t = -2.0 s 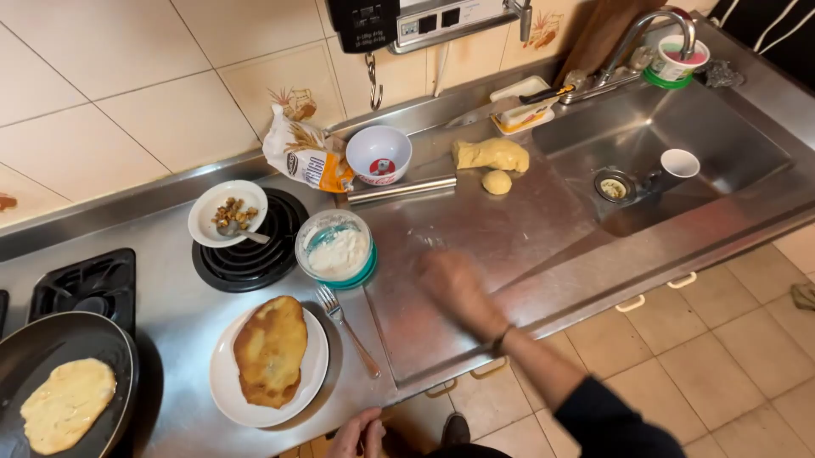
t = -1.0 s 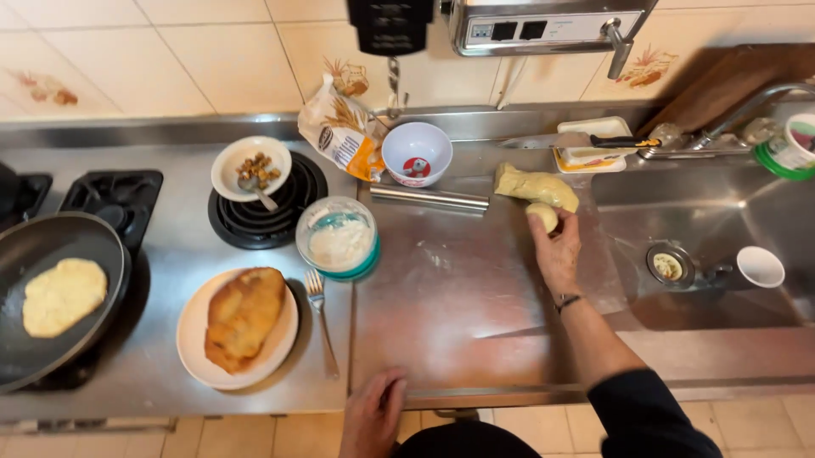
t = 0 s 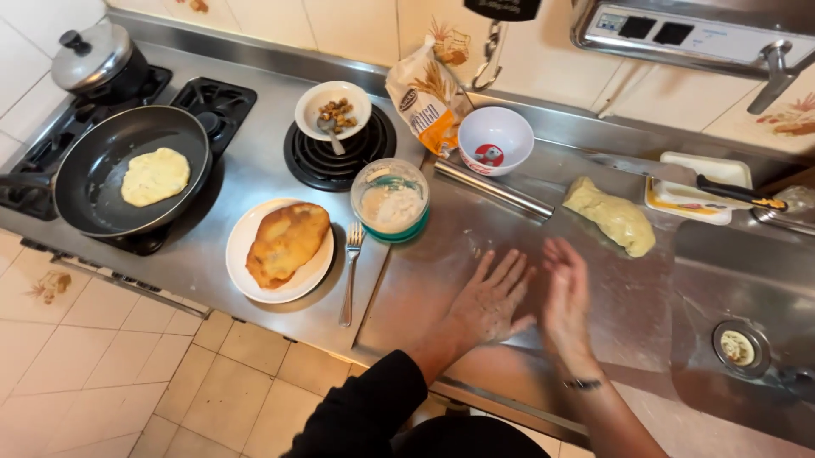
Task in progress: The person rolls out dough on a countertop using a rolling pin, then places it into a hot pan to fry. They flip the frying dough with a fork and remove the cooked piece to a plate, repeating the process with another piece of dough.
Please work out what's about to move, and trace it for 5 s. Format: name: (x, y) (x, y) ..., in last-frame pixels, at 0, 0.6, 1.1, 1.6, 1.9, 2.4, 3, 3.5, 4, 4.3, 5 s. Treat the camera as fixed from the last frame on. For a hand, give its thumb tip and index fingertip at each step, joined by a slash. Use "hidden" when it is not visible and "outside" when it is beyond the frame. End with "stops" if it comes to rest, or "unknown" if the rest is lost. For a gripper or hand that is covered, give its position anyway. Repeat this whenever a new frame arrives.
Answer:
small round piece of dough: (480, 312) (483, 316) (476, 310) (466, 304) (459, 299) (474, 310) (486, 308) (483, 308) (480, 309) (487, 308) (481, 305)
metal rolling pin: (494, 188) (494, 188) (494, 188) (494, 188) (494, 188) (494, 188) (494, 188) (494, 188) (494, 188) (494, 188) (507, 219)
left hand: (530, 320)/(530, 272) (542, 274)/(545, 258) (343, 338)/(368, 287) (350, 361)/(367, 311) (454, 323)/(450, 288) (528, 365)/(559, 315) (558, 247)/(566, 258) (369, 300)/(396, 264) (443, 318)/(447, 284) (470, 335)/(463, 306) (423, 337)/(422, 324)
right hand: (564, 271)/(558, 243) (636, 306)/(597, 274) (424, 336)/(408, 275) (406, 335)/(394, 270) (578, 240)/(543, 215) (631, 384)/(631, 331) (621, 346)/(616, 317) (432, 344)/(423, 277) (459, 295)/(452, 247) (466, 292)/(461, 249) (519, 235)/(522, 218)

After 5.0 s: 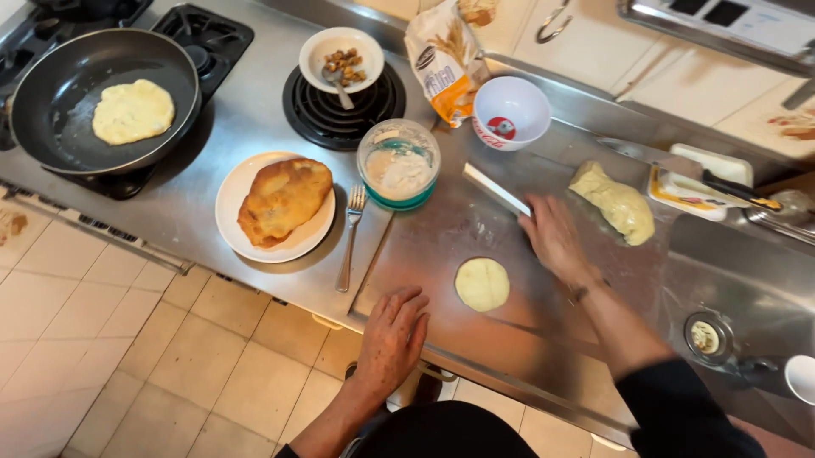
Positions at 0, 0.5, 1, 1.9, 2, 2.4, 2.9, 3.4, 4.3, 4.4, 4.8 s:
metal rolling pin: (512, 200) (494, 283) (484, 283) (469, 264) (477, 277) (471, 248) (467, 237) (481, 286) (498, 269) stops
left hand: (426, 313)/(426, 299) (448, 324)/(450, 298) (399, 313)/(393, 287) (394, 302)/(392, 274) (380, 307)/(376, 281) (431, 284)/(427, 256) (436, 255)/(435, 229) (454, 285)/(452, 271) (505, 226)/(503, 191) (505, 228)/(500, 193) (502, 227)/(496, 189)
right hand: (523, 218)/(528, 201) (500, 286)/(489, 262) (456, 276)/(456, 235) (431, 239)/(435, 198) (444, 270)/(443, 228) (419, 223)/(428, 173) (488, 193)/(487, 188) (514, 284)/(530, 261) (522, 258)/(550, 236) (523, 256)/(550, 231) (517, 251)/(540, 227)

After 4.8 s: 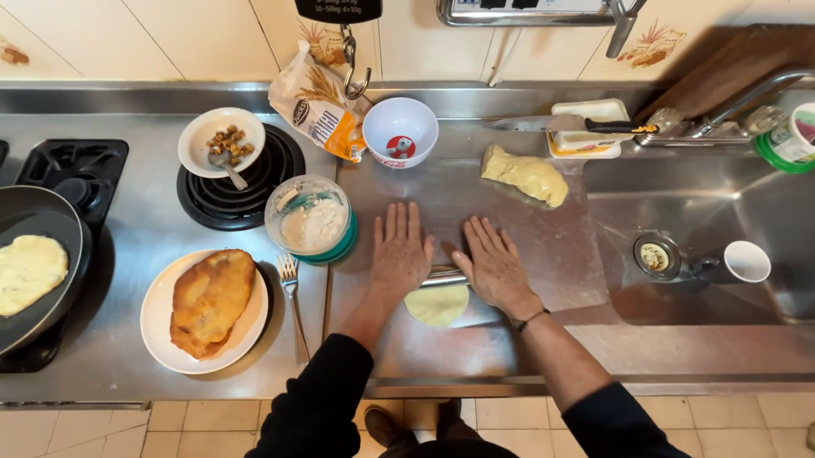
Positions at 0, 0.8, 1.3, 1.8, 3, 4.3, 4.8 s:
metal rolling pin: (443, 276) (448, 284) (447, 271) (450, 247) (436, 292) (431, 342) (436, 295)
left hand: (430, 240)/(411, 207) (445, 250)/(430, 216) (441, 252)/(423, 219) (438, 213)/(421, 216) (433, 258)/(426, 230) (390, 358)/(396, 333) (448, 333)/(424, 316)
right hand: (453, 256)/(466, 225) (465, 279)/(476, 244) (458, 247)/(471, 218) (462, 215)/(463, 206) (445, 259)/(463, 233) (457, 356)/(447, 327) (435, 263)/(412, 257)

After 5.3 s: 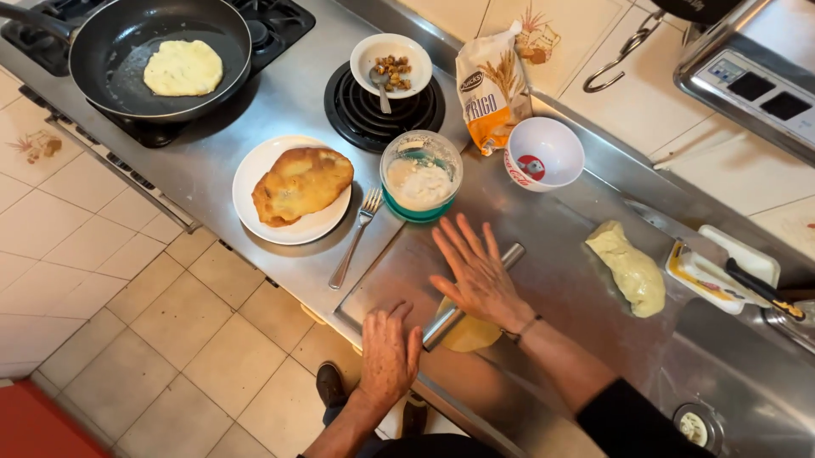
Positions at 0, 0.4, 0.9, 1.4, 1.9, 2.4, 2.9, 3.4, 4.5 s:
metal rolling pin: (471, 298) (466, 296) (472, 285) (463, 268) (445, 263) stops
metal fork: (355, 238) (355, 238) (355, 238) (355, 238) (355, 238) (355, 232) (260, 167) (146, 89) (149, 60)
flat round frybread: (182, 67) (182, 67) (182, 67) (182, 67) (182, 67) (182, 67) (182, 67) (182, 67) (186, 46)
left hand: (418, 328)/(410, 304) (408, 332)/(404, 308) (435, 333)/(418, 329) (412, 304)/(412, 294) (392, 323)/(385, 320) (222, 326)/(218, 327) (110, 289)/(117, 288) (47, 196)/(51, 195) outside
right hand: (432, 279)/(435, 231) (429, 278)/(428, 231) (438, 280)/(425, 253) (419, 234)/(429, 242) (358, 246)/(374, 249) (343, 239)/(361, 246) (219, 196)/(234, 198) (166, 96)/(160, 91) (146, 76)/(151, 70)

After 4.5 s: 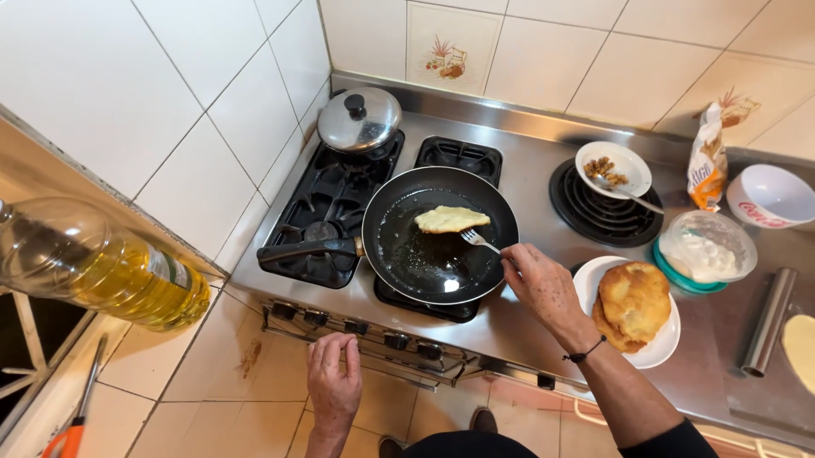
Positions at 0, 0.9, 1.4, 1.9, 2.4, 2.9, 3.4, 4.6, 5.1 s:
metal rolling pin: (769, 321) (769, 321) (769, 321) (769, 321) (769, 321) (769, 321) (769, 321) (771, 314) outside
metal fork: (493, 248) (482, 244) (460, 215) (450, 227) (452, 255) (548, 309) (705, 365) (680, 340) (680, 340)
flat round frybread: (451, 219) (449, 231) (436, 213) (429, 220) (424, 238) stops
left hand: (352, 342)/(352, 338) (344, 359)/(345, 354) (308, 368)/(308, 363) (291, 372)/(291, 366) (309, 360)/(311, 356) (432, 413)/(432, 409) outside (788, 369)/(783, 344) outside
right hand: (507, 264)/(508, 257) (502, 265)/(501, 259) (476, 227)/(478, 224) (461, 232)/(465, 229) (473, 262)/(474, 261) (569, 340)/(568, 325) (741, 392)/(740, 373) (783, 309)/(771, 298) outside

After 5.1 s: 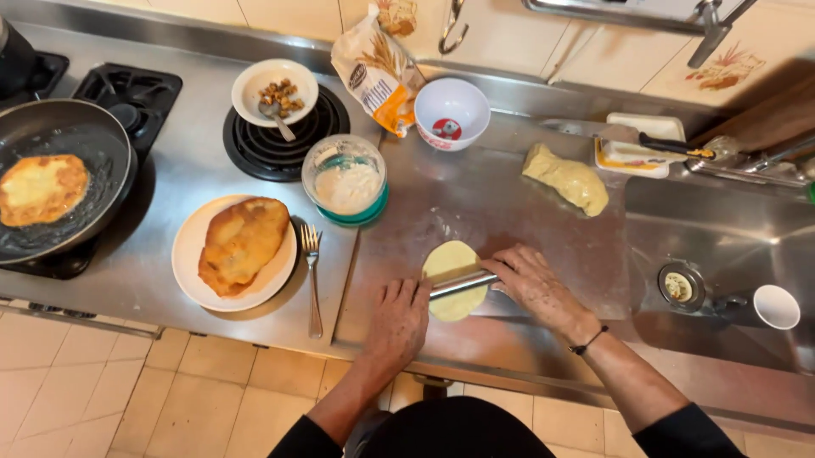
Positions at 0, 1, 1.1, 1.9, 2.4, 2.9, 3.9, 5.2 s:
metal rolling pin: (458, 284) (449, 252) (446, 251) (453, 257) (448, 240) (453, 227) (454, 246) (477, 273)
left hand: (424, 306)/(429, 282) (424, 237)/(416, 232) (423, 237)/(419, 235) (445, 260)/(420, 231) (431, 231)/(416, 207) (438, 212)/(421, 207) (449, 273)/(430, 266) (446, 306)/(440, 301)
right hand: (492, 289)/(485, 267) (446, 213)/(446, 185) (445, 212)/(444, 187) (453, 219)/(449, 194) (452, 198)/(453, 200) (446, 178)/(457, 185) (479, 237)/(466, 215) (449, 271)/(431, 239)

